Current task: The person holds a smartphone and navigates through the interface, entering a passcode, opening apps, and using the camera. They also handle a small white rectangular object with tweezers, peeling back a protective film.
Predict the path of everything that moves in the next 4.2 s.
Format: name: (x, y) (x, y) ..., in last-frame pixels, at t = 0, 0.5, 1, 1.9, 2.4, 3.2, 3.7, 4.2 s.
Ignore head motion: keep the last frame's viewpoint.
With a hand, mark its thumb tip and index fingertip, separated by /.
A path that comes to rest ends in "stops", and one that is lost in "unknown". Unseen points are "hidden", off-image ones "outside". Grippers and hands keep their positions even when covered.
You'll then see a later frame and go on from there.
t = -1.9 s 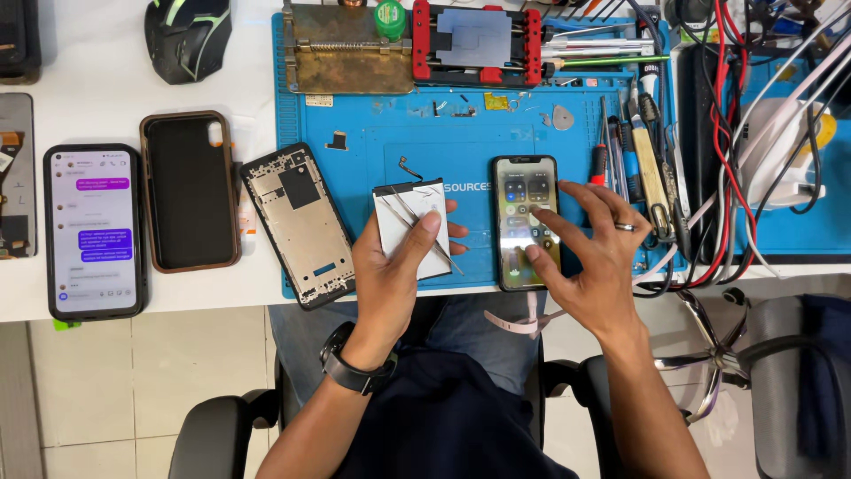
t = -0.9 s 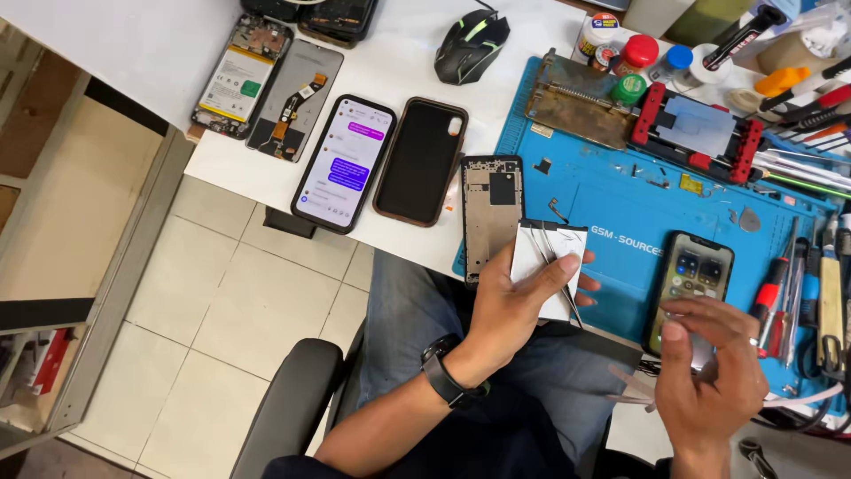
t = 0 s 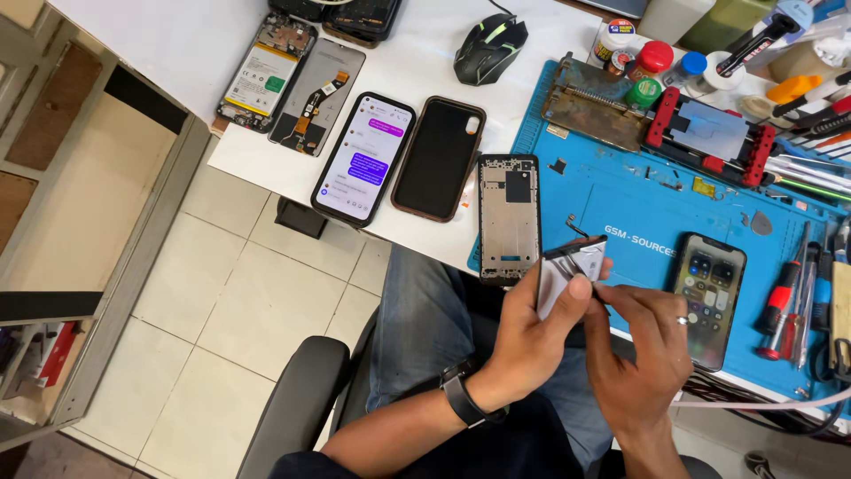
white rectangular phone battery: (569, 275) (586, 296) (584, 298) (586, 314) (600, 321) (616, 323) (613, 319) (616, 305)
curved metal tweezers: (574, 270) (612, 270) (599, 276) (598, 291) (619, 275) (634, 272) (629, 275) (617, 297)
left hand: (578, 291)/(595, 262) (550, 303)/(614, 261) (547, 294)/(619, 256) (539, 315)/(631, 280) (559, 337)/(640, 286) (562, 351)/(635, 287) (549, 329)/(629, 285) (560, 257)/(673, 261)
right hand: (591, 303)/(603, 295) (612, 300)/(630, 286) (604, 310)/(620, 293) (613, 315)/(622, 307) (623, 313)/(635, 303) (632, 308)/(648, 305) (633, 317)/(635, 310) (635, 325)/(638, 309)

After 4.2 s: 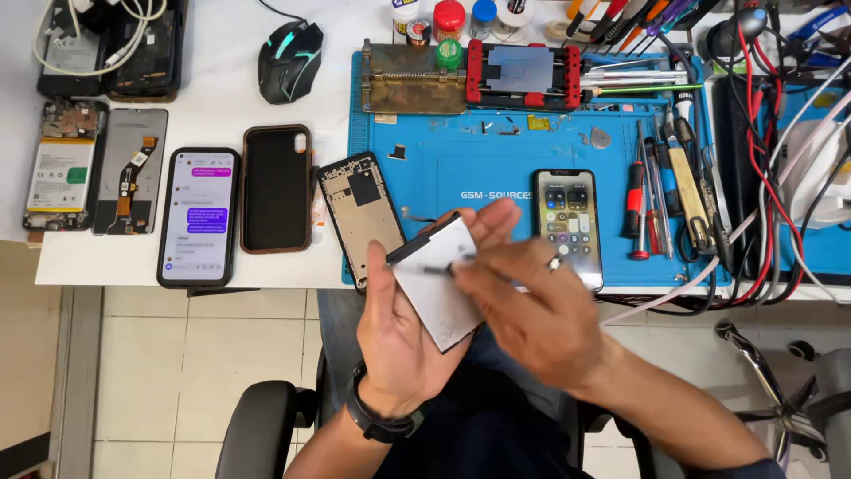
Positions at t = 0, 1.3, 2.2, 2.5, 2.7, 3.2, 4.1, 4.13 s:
black notched smartphone: (568, 229) (568, 229) (568, 229) (568, 229) (568, 229) (567, 222) (656, 152) (656, 151)
white rectangular phone battery: (439, 279) (401, 260) (400, 251) (399, 255) (417, 254) (415, 261) (512, 180) (510, 179)
curved metal tweezers: (441, 270) (399, 268) (401, 260) (400, 262) (419, 261) (416, 269) (499, 200) (497, 199)
left hand: (371, 253)/(475, 218) (366, 235)/(405, 213) (383, 225)/(403, 209) (382, 225)/(405, 212) (403, 225)/(426, 214) (409, 232)/(429, 221) (565, 197)/(566, 166) (564, 196)/(566, 165)
right hand: (466, 290)/(464, 273) (587, 287)/(588, 251) (599, 261)/(592, 223) (608, 250)/(615, 214) (560, 278)/(625, 230) (537, 277)/(623, 208) (553, 222)/(744, 155) (549, 223)/(741, 157)

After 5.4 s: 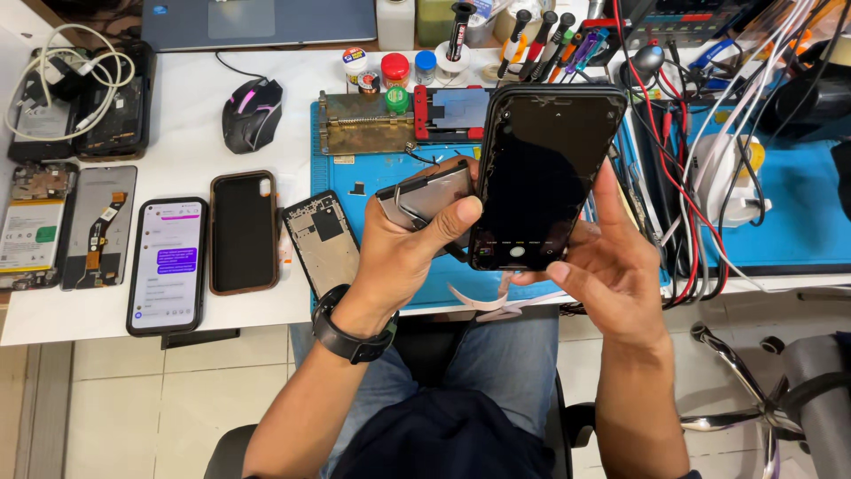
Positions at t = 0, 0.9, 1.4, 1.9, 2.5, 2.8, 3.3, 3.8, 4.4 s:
black notched smartphone: (545, 177) (554, 178) (557, 179) (557, 179) (569, 170) (562, 177) (535, 126) (550, 142) (567, 166)
white rectangular phone battery: (428, 201) (428, 205) (429, 207) (428, 207) (440, 199) (434, 204) (425, 154) (449, 162) (474, 186)
curved metal tweezers: (423, 222) (420, 225) (419, 227) (418, 227) (433, 220) (427, 224) (421, 178) (444, 185) (465, 206)
left hand: (477, 211)/(477, 181) (477, 217)/(478, 183) (477, 220)/(480, 185) (477, 218)/(480, 186) (489, 211)/(493, 179) (482, 217)/(486, 185) (469, 164)/(472, 131) (490, 173)/(494, 145) (514, 196)/(517, 173)
right hand: (554, 277)/(606, 174) (561, 276)/(616, 183) (562, 276)/(619, 187) (569, 281)/(618, 186) (584, 276)/(636, 177) (576, 273)/(623, 182) (543, 219)/(592, 133) (555, 228)/(606, 149) (574, 245)/(610, 168)

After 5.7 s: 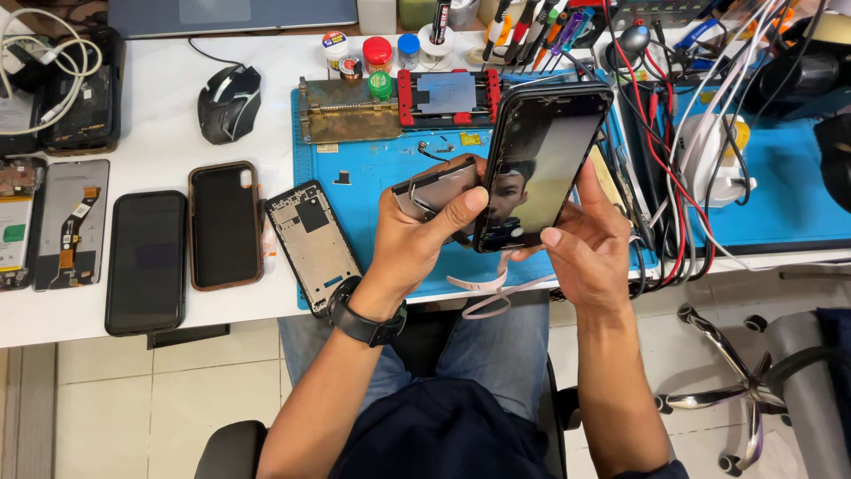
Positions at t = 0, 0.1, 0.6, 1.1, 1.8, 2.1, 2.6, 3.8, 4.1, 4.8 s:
black notched smartphone: (540, 165) (540, 167) (540, 167) (540, 166) (537, 168) (535, 168) (533, 168) (528, 171) (515, 179) (504, 214)
white rectangular phone battery: (439, 193) (438, 194) (436, 195) (436, 194) (431, 195) (430, 195) (431, 196) (429, 197) (430, 202) (429, 233)
curved metal tweezers: (432, 213) (432, 214) (430, 215) (430, 214) (425, 214) (424, 214) (427, 218) (426, 220) (430, 228) (428, 254)
left hand: (485, 203)/(487, 172) (484, 204)/(483, 172) (482, 203)/(481, 169) (481, 204)/(478, 169) (475, 203)/(472, 169) (473, 204)/(470, 169) (476, 205)/(473, 169) (475, 204)/(469, 167) (476, 207)/(469, 173) (471, 236)/(462, 216)
right hand: (551, 243)/(589, 162) (551, 245)/(589, 164) (549, 245)/(590, 165) (548, 248)/(588, 164) (547, 249)/(585, 166) (532, 262)/(586, 164) (538, 246)/(587, 163) (515, 267)/(575, 164) (538, 233)/(561, 168) (516, 231)/(539, 198)

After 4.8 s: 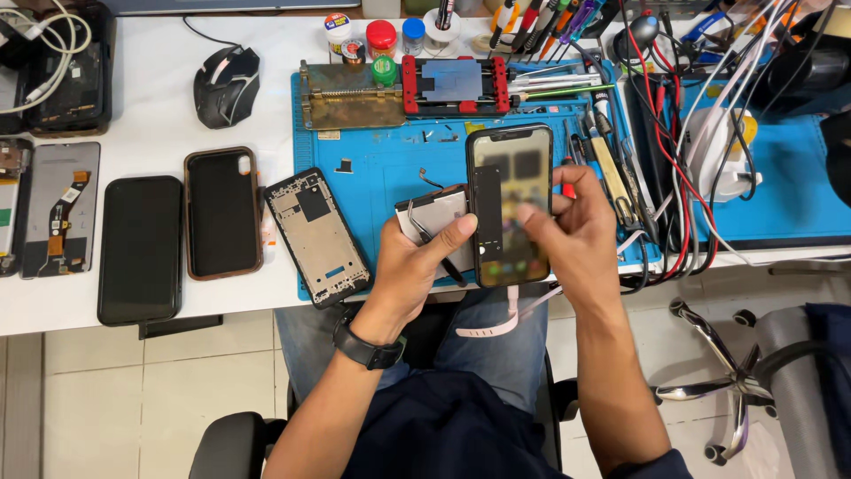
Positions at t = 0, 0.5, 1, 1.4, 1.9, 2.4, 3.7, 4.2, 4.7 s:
black notched smartphone: (511, 205) (520, 220) (516, 213) (519, 221) (517, 216) (522, 217) stops
left hand: (478, 227)/(468, 207) (491, 234)/(478, 214) (486, 229)/(474, 211) (488, 235)/(477, 213) (485, 231)/(473, 208) (487, 228)/(476, 205) (496, 218)/(481, 204) stops
right hand: (523, 222)/(547, 189) (549, 195)/(553, 206) (520, 268)/(540, 188) (536, 210)/(533, 201) (521, 258)/(535, 188) (529, 260)/(549, 176) (556, 225)/(554, 179) (568, 219)/(554, 187) (556, 229)/(552, 184)

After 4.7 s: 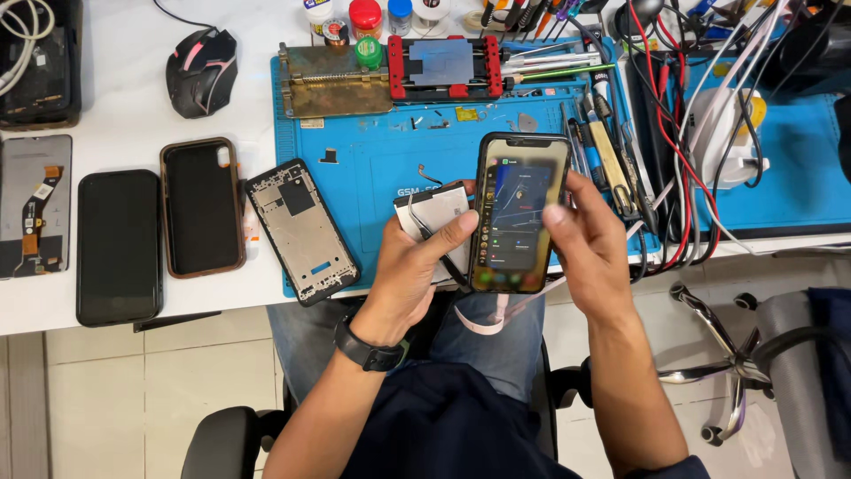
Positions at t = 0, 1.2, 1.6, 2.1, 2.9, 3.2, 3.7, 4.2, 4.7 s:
right hand: (550, 221)/(546, 173) (548, 227)/(555, 170) (563, 215)/(553, 172) (558, 221)/(556, 174) (522, 265)/(548, 170) (528, 250)/(548, 175) (524, 252)/(548, 176) (513, 269)/(548, 172) (513, 271)/(545, 185)

